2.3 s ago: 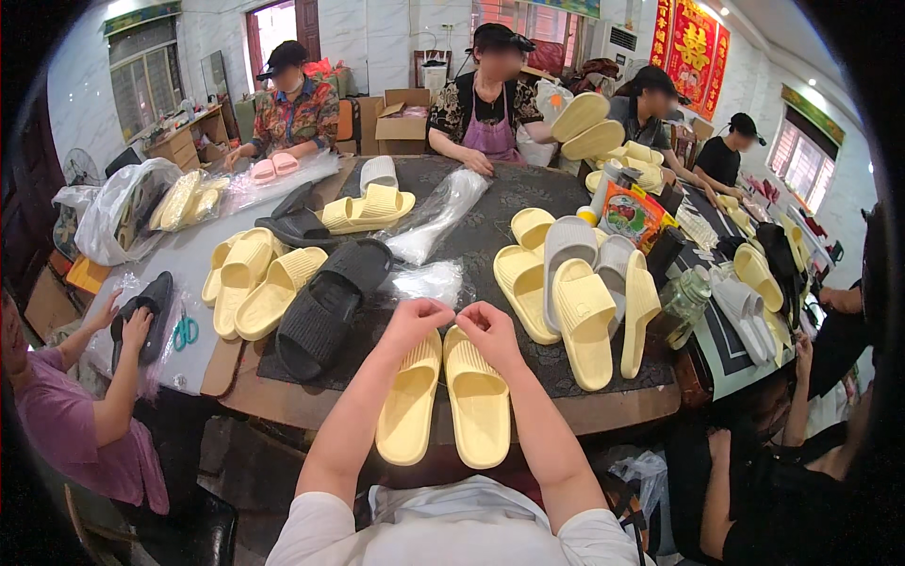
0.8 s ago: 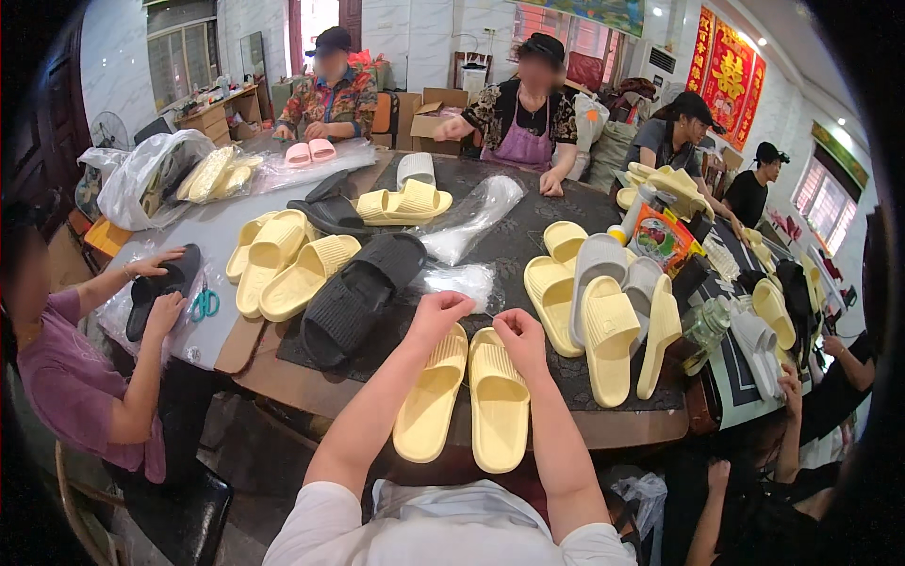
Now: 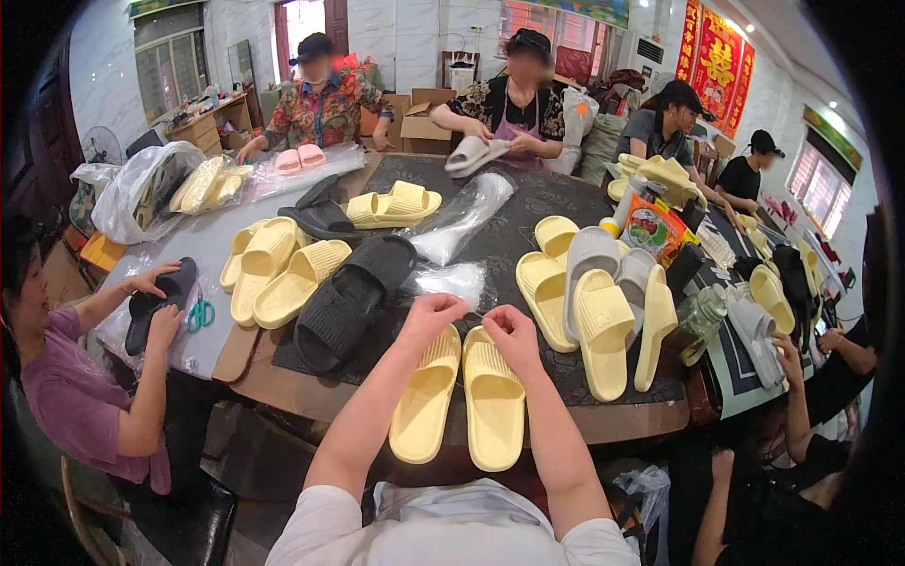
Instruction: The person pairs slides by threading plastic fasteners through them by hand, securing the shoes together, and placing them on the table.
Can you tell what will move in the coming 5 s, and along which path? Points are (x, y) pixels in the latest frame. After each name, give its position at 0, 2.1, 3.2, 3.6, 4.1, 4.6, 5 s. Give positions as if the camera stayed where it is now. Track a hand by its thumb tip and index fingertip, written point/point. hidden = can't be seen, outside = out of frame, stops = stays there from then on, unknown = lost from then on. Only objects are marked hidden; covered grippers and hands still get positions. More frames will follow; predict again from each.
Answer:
pair of yellow slides: (461, 395) (461, 395) (461, 395) (456, 391) (601, 290) (633, 246) (636, 251)
left hand: (464, 304)/(463, 306) (462, 304)/(461, 308) (436, 287)/(440, 290) (451, 297)/(457, 302) (432, 279)/(439, 279) (456, 300)/(456, 298) (405, 300)/(404, 291)
right hand: (486, 322)/(487, 321) (486, 321)/(489, 321) (498, 342)/(510, 350) (438, 387)/(469, 387) (607, 295)/(619, 301) (636, 240)/(654, 235) (525, 320)/(524, 316)

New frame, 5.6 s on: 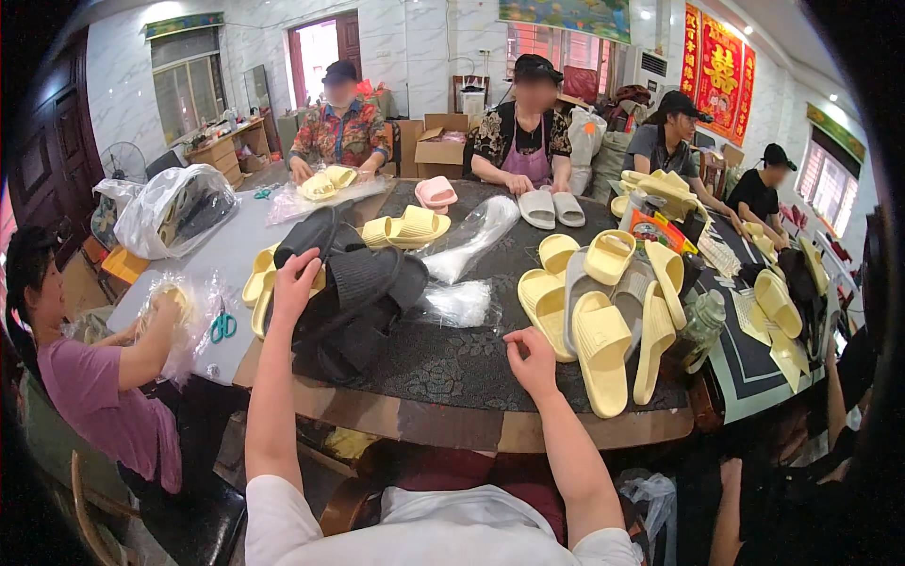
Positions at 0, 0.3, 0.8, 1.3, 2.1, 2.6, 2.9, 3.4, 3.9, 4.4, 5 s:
black slide: (304, 248) (342, 230) (451, 340) (437, 391) (435, 409) stops
black slide: (353, 283) (370, 238) (517, 407) (525, 427) (506, 407) stops
thin plastic fastener: hidden hidden hidden hidden (511, 334) (500, 330) (477, 325) (489, 327) stops
left hand: (318, 264)/(316, 253) (371, 283)/(360, 240) (503, 381)/(476, 324) (480, 431)/(467, 376) (485, 349)/(493, 342) (479, 326)/(476, 323) (470, 314)/(469, 314) (483, 327)/(482, 325) (478, 319)/(477, 320) stops
right hand: (513, 344)/(511, 341) (493, 354)/(493, 340) (568, 329)/(508, 318) (517, 358)/(522, 344) (527, 333)/(529, 327) (523, 333)/(531, 327) (487, 337)/(491, 338) (495, 332)/(495, 334) stops

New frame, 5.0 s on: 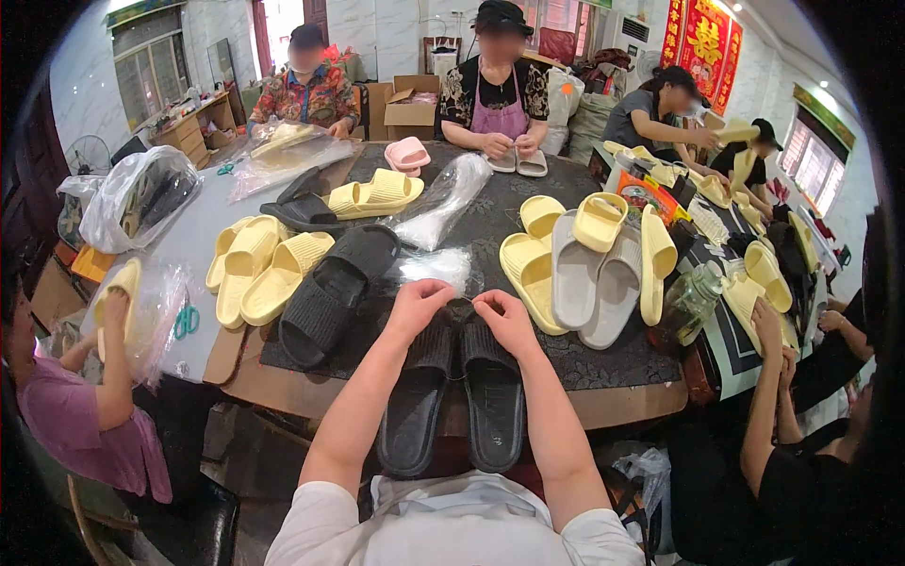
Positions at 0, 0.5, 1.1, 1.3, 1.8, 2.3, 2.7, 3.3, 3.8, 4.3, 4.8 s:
left hand: (454, 292)/(454, 294) (456, 295)/(456, 297) (455, 293)/(453, 295) (460, 298)/(458, 300) (453, 291)/(452, 294) (458, 299)/(457, 302) (458, 297)/(457, 301) (453, 291)/(451, 292) (454, 292)/(454, 293) (461, 308)/(461, 312) (462, 303)/(462, 307)

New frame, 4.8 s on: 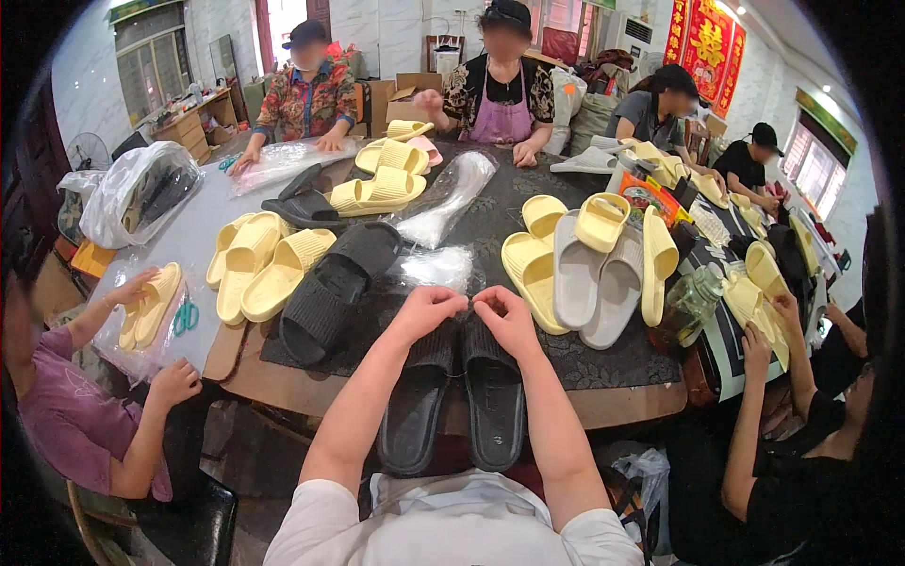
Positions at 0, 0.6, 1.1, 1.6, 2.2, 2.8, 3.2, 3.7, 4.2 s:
black slide: (416, 393) (416, 393) (448, 383) (601, 315) (585, 408) (582, 342) (590, 340) stops
black slide: (493, 391) (496, 380) (519, 364) (662, 293) (634, 396) (625, 376) (621, 392) stops
black slide: (345, 277) (345, 277) (345, 277) (356, 281) (429, 281) (416, 324) (458, 364) (461, 367) (517, 378)
black slide: (314, 320) (314, 320) (314, 320) (314, 320) (362, 302) (458, 375) (465, 438) (428, 460) (403, 392)
left hand: (464, 302)/(464, 305) (441, 278)/(448, 285) (420, 273)/(412, 264) (409, 289)/(387, 257) (421, 272)/(412, 259) (473, 335)/(459, 321) (486, 400)/(485, 391) (464, 430)/(474, 418) (411, 406)/(402, 397)
right hand: (478, 306)/(479, 302) (461, 400)/(485, 390) (485, 376)/(501, 385) (641, 313)/(650, 327) (620, 401)/(624, 416) (601, 365)/(620, 356) (491, 374)/(516, 338) (498, 367)/(503, 328) (544, 357)/(541, 325)

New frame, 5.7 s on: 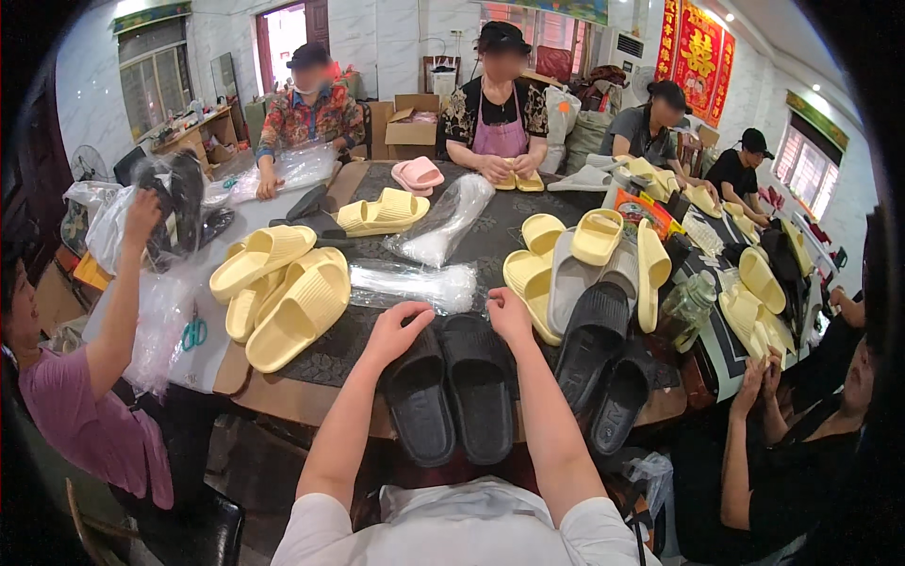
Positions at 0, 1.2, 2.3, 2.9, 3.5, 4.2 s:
thin plastic fastener: hidden (528, 278) (434, 400) (430, 381) (424, 374) (446, 383)
left hand: (429, 313)/(429, 309) (426, 324)/(425, 320) (419, 393)/(424, 390) (410, 332)/(389, 337) (421, 325)/(408, 329) (413, 323)/(409, 326)
right hand: (490, 300)/(493, 290) (546, 272)/(536, 273) (457, 414)/(455, 402) (436, 377)/(447, 385) (424, 380)/(429, 373) (464, 404)/(467, 387)

